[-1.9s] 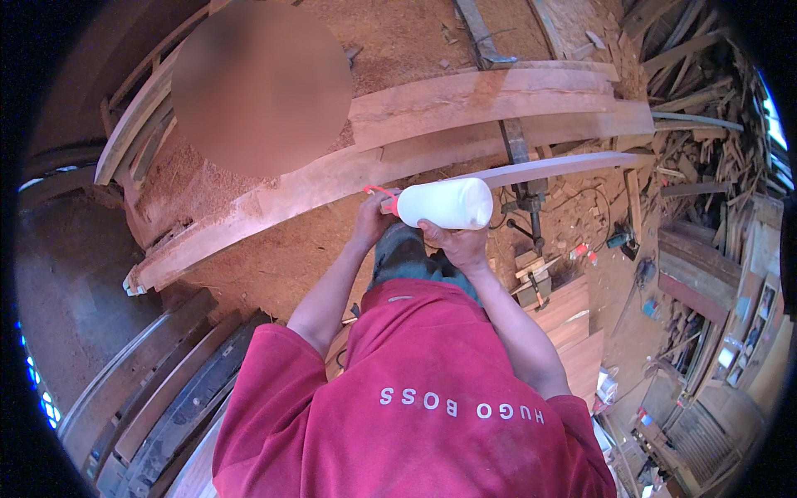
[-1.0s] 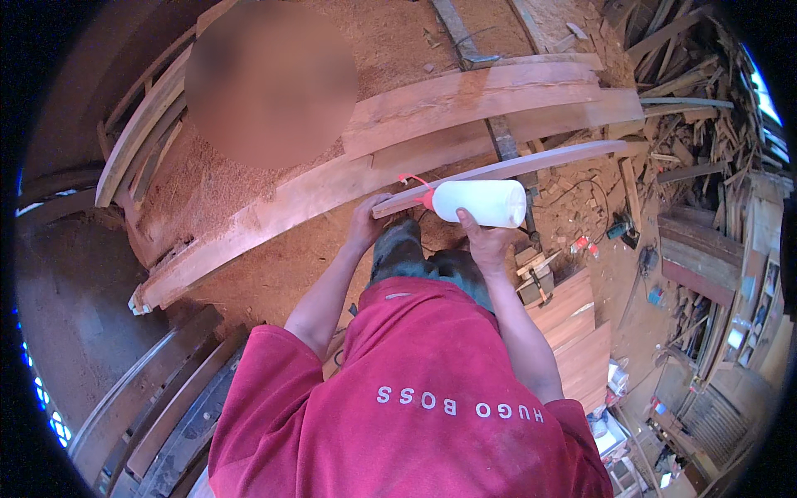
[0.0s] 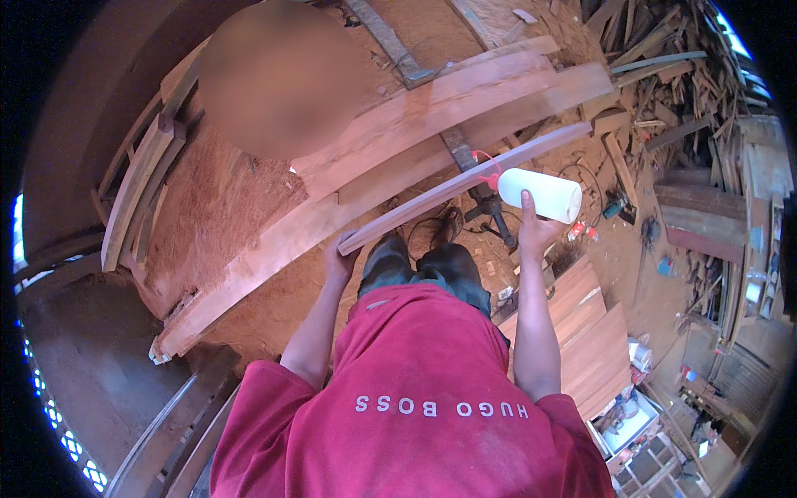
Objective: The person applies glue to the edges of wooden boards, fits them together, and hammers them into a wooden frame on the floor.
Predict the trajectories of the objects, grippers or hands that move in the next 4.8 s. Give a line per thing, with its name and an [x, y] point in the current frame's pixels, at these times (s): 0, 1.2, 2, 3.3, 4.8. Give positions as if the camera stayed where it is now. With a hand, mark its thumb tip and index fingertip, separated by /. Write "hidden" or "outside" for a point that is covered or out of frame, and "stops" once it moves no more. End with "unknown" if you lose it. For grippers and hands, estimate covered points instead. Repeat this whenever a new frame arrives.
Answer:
white glue bottle with red nozzle: [537, 194] [636, 153] [617, 124] [593, 78] [593, 78]
reddish wooden board: [467, 179] [459, 180] [455, 185] [457, 185] [441, 174]
left hand: [361, 245]/[355, 232] [345, 246]/[332, 238] [342, 262]/[329, 256] [351, 239]/[335, 237] [345, 212]/[342, 226]
right hand: [527, 192]/[550, 183] [615, 147]/[631, 151] [619, 130]/[604, 122] [581, 123]/[571, 121] [543, 107]/[545, 114]

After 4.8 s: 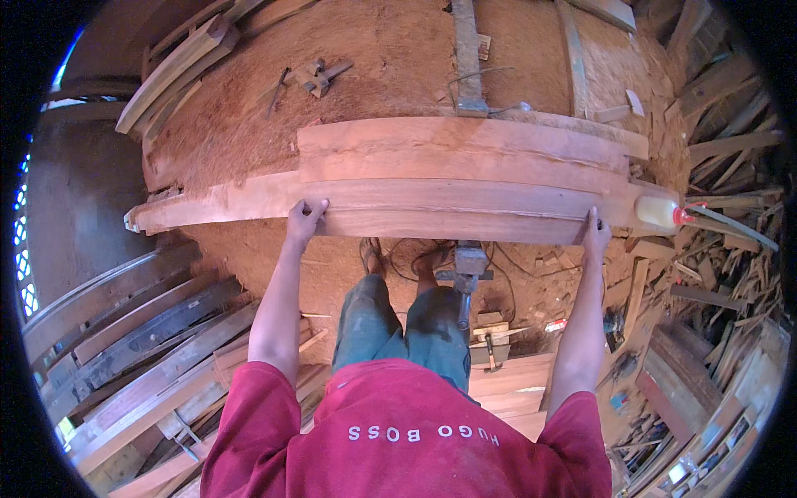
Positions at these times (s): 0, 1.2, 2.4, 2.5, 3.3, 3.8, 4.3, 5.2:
reddish wooden board: [453, 209] [471, 208] [468, 219] [454, 213] [481, 212] stops
metal bar clamp screw handle: [463, 319] [463, 319] [464, 314] [432, 307] [435, 311] [487, 321] [472, 309] [490, 308]
left hand: [328, 201]/[320, 212] [326, 200]/[318, 211] [313, 218]/[304, 204] [306, 227]/[297, 213] [322, 262]/[317, 240] [313, 267]/[309, 249] [316, 263]/[312, 246] [429, 231]/[447, 189]
right hand: [593, 209]/[591, 216] [600, 230]/[603, 232] [449, 314]/[457, 299] [424, 319]/[428, 303] [424, 317]/[423, 302] [448, 335]/[454, 313] [478, 307]/[489, 294] [501, 305]/[520, 299]

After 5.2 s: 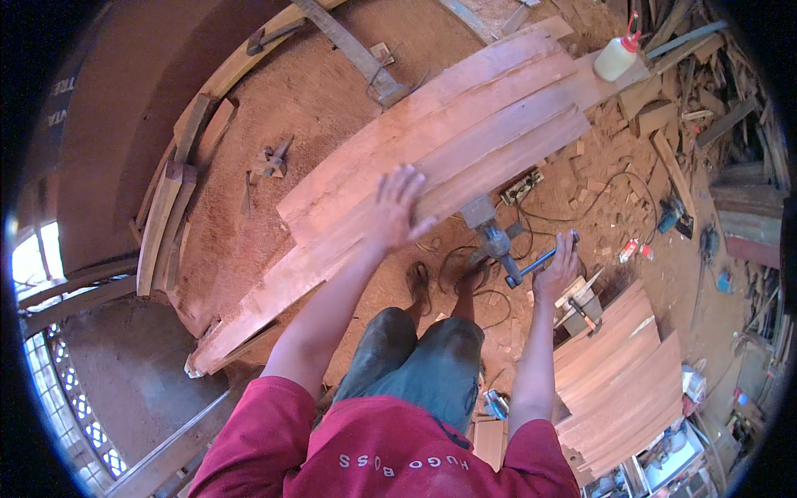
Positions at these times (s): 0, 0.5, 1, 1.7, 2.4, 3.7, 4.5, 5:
metal bar clamp screw handle: [540, 261] [513, 280] [485, 300] [484, 294] [484, 294] [495, 300] [497, 323] [487, 300]
left hand: [429, 222]/[416, 174] [427, 207]/[410, 130] [423, 210]/[408, 135] [419, 206]/[405, 131] [412, 191]/[408, 123] [329, 319]/[313, 313] [317, 321]/[292, 303] [318, 289]/[305, 269]
right hand: [548, 251]/[561, 232] [499, 265]/[508, 254] [462, 312]/[462, 308] [497, 318]/[490, 313] [458, 376]/[456, 374] [530, 273]/[520, 282] [543, 273]/[531, 287] [522, 268]/[513, 275]

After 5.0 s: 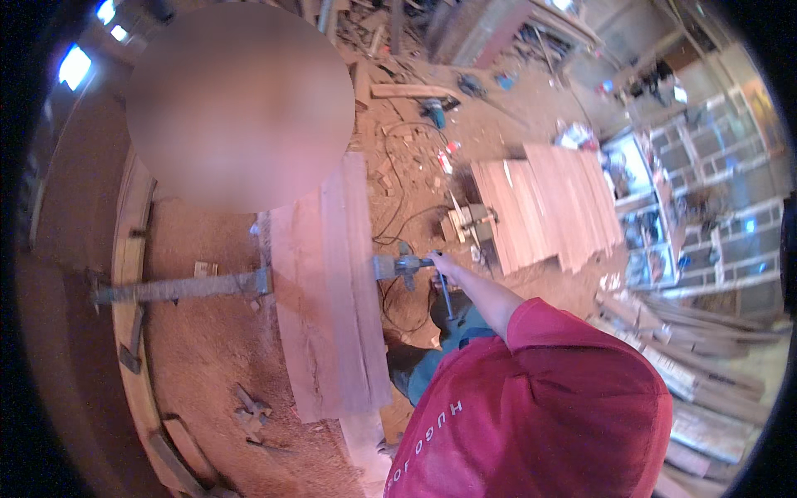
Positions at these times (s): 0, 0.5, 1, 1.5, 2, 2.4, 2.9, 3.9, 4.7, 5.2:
metal bar clamp screw handle: [445, 289] [428, 297] [423, 291] [410, 303] [422, 295] [441, 285] stops
claw hammer with black grip: [471, 224] [471, 224] [471, 224] [471, 224] [495, 228] [508, 210] [383, 188] [342, 178] [319, 223] [390, 224]
left hand: [380, 424]/[357, 429] [373, 381]/[353, 379] [420, 323]/[399, 324] [410, 346]/[404, 351] [423, 341]/[414, 339] [429, 340]/[415, 345] [372, 394]/[329, 418] [381, 392]/[330, 418] stops
right hand: [431, 254]/[432, 263] [449, 288]/[448, 289] [517, 286]/[515, 289] [467, 235]/[468, 240] [487, 231]/[487, 233] [511, 231]/[511, 229] [413, 201]/[409, 192] [367, 204]/[366, 195] [335, 238]/[332, 228] [408, 209]/[405, 197]

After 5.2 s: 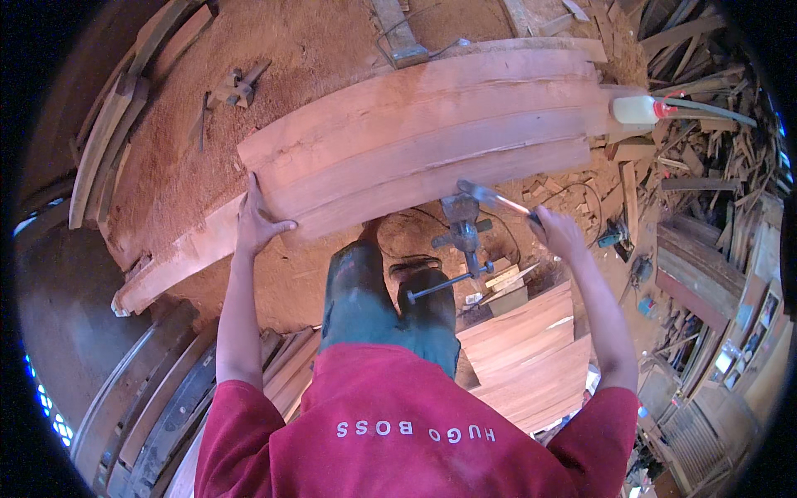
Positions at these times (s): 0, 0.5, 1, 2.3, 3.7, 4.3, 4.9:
claw hammer with black grip: [504, 203] [506, 192] [367, 216] [431, 196] [529, 146] [377, 199] [360, 227]
left hand: [295, 230]/[248, 176] [293, 224]/[245, 178] [290, 208]/[261, 172] [267, 203]/[261, 188] [263, 206]/[259, 194] [271, 200]/[261, 184] [267, 203]/[259, 186]
right hand: [531, 224]/[544, 218] [525, 223]/[535, 218] [395, 256]/[401, 243] [427, 242]/[438, 233] [520, 190]/[524, 191] [391, 238]/[401, 229] [399, 270]/[407, 254]

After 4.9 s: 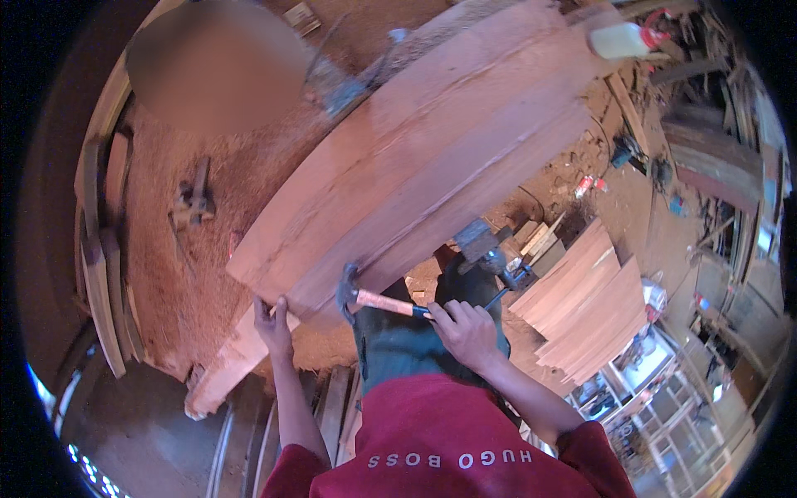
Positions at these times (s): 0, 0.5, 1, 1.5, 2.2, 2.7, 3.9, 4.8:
white glue bottle with red nozzle: [621, 40] [621, 40] [621, 40] [621, 40] [621, 40] [625, 36] [360, 269] [360, 270]
claw hammer with black grip: [384, 301] [545, 164] [576, 112] [601, 108] [592, 91] stops
left hand: [283, 299]/[266, 284] [273, 307]/[251, 296] [264, 313]/[244, 306] [266, 312]/[245, 307] [269, 308]/[250, 303] [278, 298]/[261, 289] [247, 294]/[233, 293] [248, 293]/[233, 294]
right hand: [438, 321]/[439, 305] [550, 207]/[559, 192] [585, 158]/[587, 146] [601, 149]/[601, 141] [640, 69]/[610, 58] [641, 44]/[617, 22] [357, 289]/[343, 251] [354, 292]/[346, 252]

